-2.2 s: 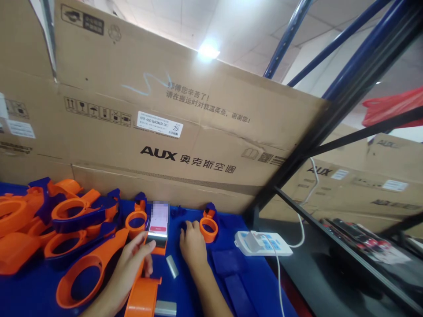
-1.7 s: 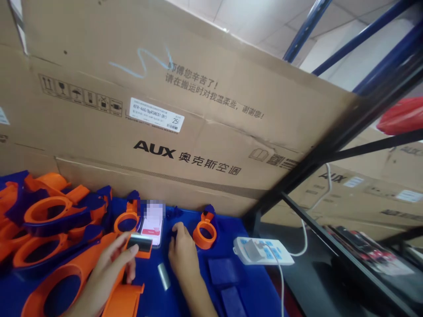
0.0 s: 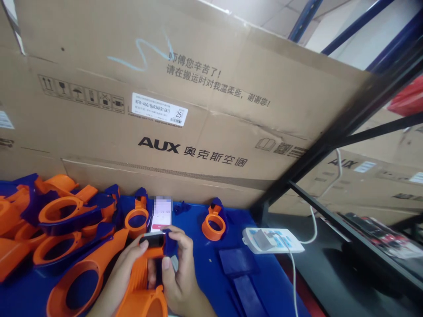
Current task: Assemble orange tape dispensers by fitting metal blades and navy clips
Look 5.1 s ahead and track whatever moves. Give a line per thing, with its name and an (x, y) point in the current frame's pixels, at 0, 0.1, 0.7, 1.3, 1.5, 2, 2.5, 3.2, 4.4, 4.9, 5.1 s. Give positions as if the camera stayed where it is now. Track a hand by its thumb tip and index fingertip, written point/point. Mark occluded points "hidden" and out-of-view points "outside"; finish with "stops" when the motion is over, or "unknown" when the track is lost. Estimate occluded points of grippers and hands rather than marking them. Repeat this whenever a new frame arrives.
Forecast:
orange tape dispenser with fitted blade: (145, 284) (143, 282) (143, 279) (142, 278) (143, 278) (142, 282) (144, 281) (152, 291) (136, 282) (112, 288) (116, 284)
small navy clip: (169, 244) (166, 243) (163, 234) (161, 240) (161, 242) (159, 245) (160, 245) (165, 240) (160, 233) (141, 231) (141, 230)
left hand: (150, 240)/(152, 249) (148, 238)/(150, 244) (148, 233)/(150, 237) (147, 233)/(148, 239) (150, 233)/(149, 232) (155, 243)/(153, 230) (152, 248)/(155, 226) (162, 262)/(165, 229) (147, 235)/(148, 223) (127, 234)/(125, 251) (132, 235)/(133, 240)
right hand: (168, 257)/(169, 234) (165, 258)/(163, 229) (166, 253)/(163, 232) (163, 251)/(161, 228) (165, 252)/(161, 230) (165, 254)/(159, 234) (163, 255)/(160, 237) (163, 251)/(168, 236) (175, 229)/(169, 233) (132, 311)/(132, 265) (140, 302)/(139, 258)

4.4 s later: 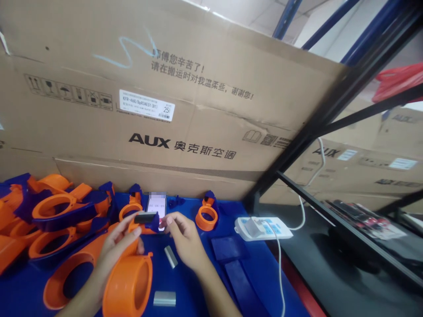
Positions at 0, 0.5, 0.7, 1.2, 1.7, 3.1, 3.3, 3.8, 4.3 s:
orange tape dispenser with fitted blade: (131, 268) (107, 272) (111, 269) (128, 254) (131, 276) (138, 277) (140, 275) (140, 280) (139, 272)
small navy clip: (153, 224) (134, 221) (135, 221) (135, 208) (128, 229) (139, 230) (141, 231) (144, 233) (141, 229)
long navy plastic guard: (234, 265) (234, 265) (234, 265) (234, 265) (234, 265) (217, 246) (221, 248) (222, 248) (208, 246)
left hand: (140, 225)/(142, 215) (120, 224)/(120, 240) (126, 225)/(127, 230) (134, 224)/(144, 216) (133, 239)/(149, 225) (141, 228)/(154, 223) (144, 224)/(156, 224) (149, 228)/(159, 225) (145, 225)/(157, 228)
right hand: (167, 219)/(162, 223) (128, 295)/(127, 254) (136, 287)/(135, 248) (195, 209)/(196, 205) (217, 207)/(214, 206) (184, 238)/(187, 219) (187, 233)/(191, 216) (189, 234)/(194, 220) (181, 210)/(173, 201)

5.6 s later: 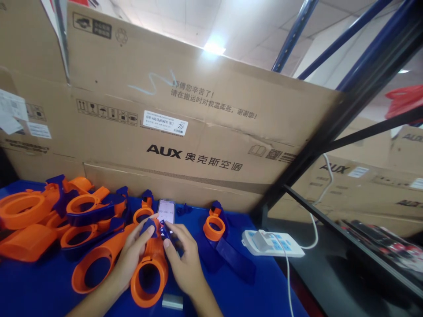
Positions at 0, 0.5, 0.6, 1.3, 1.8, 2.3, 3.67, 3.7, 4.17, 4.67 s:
orange tape dispenser with fitted blade: (151, 264) (157, 259) (157, 259) (153, 231) (156, 231) (167, 246) (184, 238) (184, 238) (149, 288) (121, 289)
right hand: (166, 239)/(165, 220) (164, 242)/(166, 225) (164, 242)/(165, 226) (160, 253)/(160, 228) (159, 252)/(158, 230) (176, 237)/(172, 222) (195, 223)/(192, 237) (197, 222)/(194, 237) (162, 249)/(175, 264) (139, 258)/(146, 273)

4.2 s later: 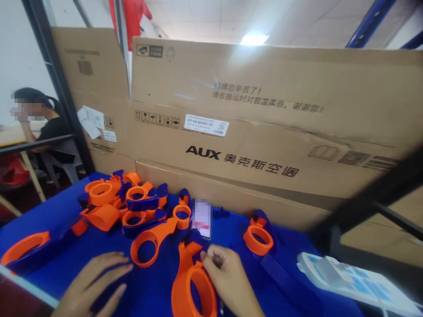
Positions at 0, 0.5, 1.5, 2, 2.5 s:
orange tape dispenser with fitted blade: (192, 282) (164, 276) (157, 259) stops
bare orange tape dispenser body: (132, 179) (132, 179) (140, 184) (142, 177) (139, 166)
left hand: (116, 285)/(130, 265) (69, 233)/(71, 213) (140, 181)/(141, 176) (139, 174)/(139, 175) (141, 157)/(143, 160)
right hand: (202, 249)/(215, 267) (180, 251)/(186, 268) (185, 247)/(186, 268) (186, 247)/(185, 265) (193, 241)/(193, 260)

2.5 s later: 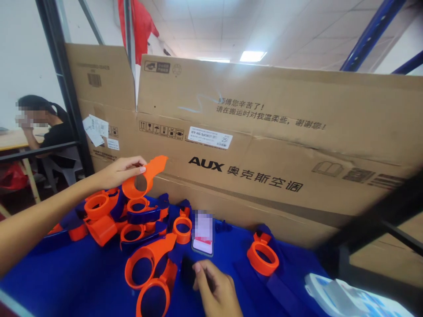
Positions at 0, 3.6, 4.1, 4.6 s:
bare orange tape dispenser body: (142, 178) (252, 279) (225, 305) (198, 280)
right hand: (196, 262)/(195, 282) (279, 254)/(262, 252) (252, 269)/(228, 251) (228, 257)/(225, 236)

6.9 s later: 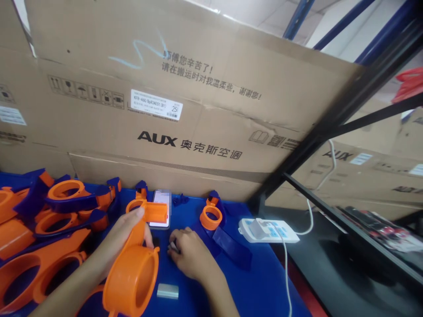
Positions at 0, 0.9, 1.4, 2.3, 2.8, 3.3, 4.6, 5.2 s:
bare orange tape dispenser body: (137, 260) (142, 263) (136, 267) (142, 263) (146, 263) (142, 271) (143, 262) (141, 262)
silver metal blade: (173, 247) (180, 219) (181, 217) (184, 213) (177, 217) (174, 223) (164, 213) (157, 213)
left hand: (145, 208)/(149, 242) (152, 211)/(149, 242) (151, 213)/(150, 249) (152, 210)/(149, 240) (155, 216)/(155, 233) (160, 223)/(162, 232) (153, 213)/(151, 233) (152, 211)/(152, 232)
right hand: (174, 251)/(171, 246) (188, 215)/(187, 216) (160, 238)/(158, 226) (192, 213)/(190, 213) (184, 217)/(183, 218) (183, 222)/(182, 226) (181, 220)/(174, 217) (174, 223)/(168, 222)

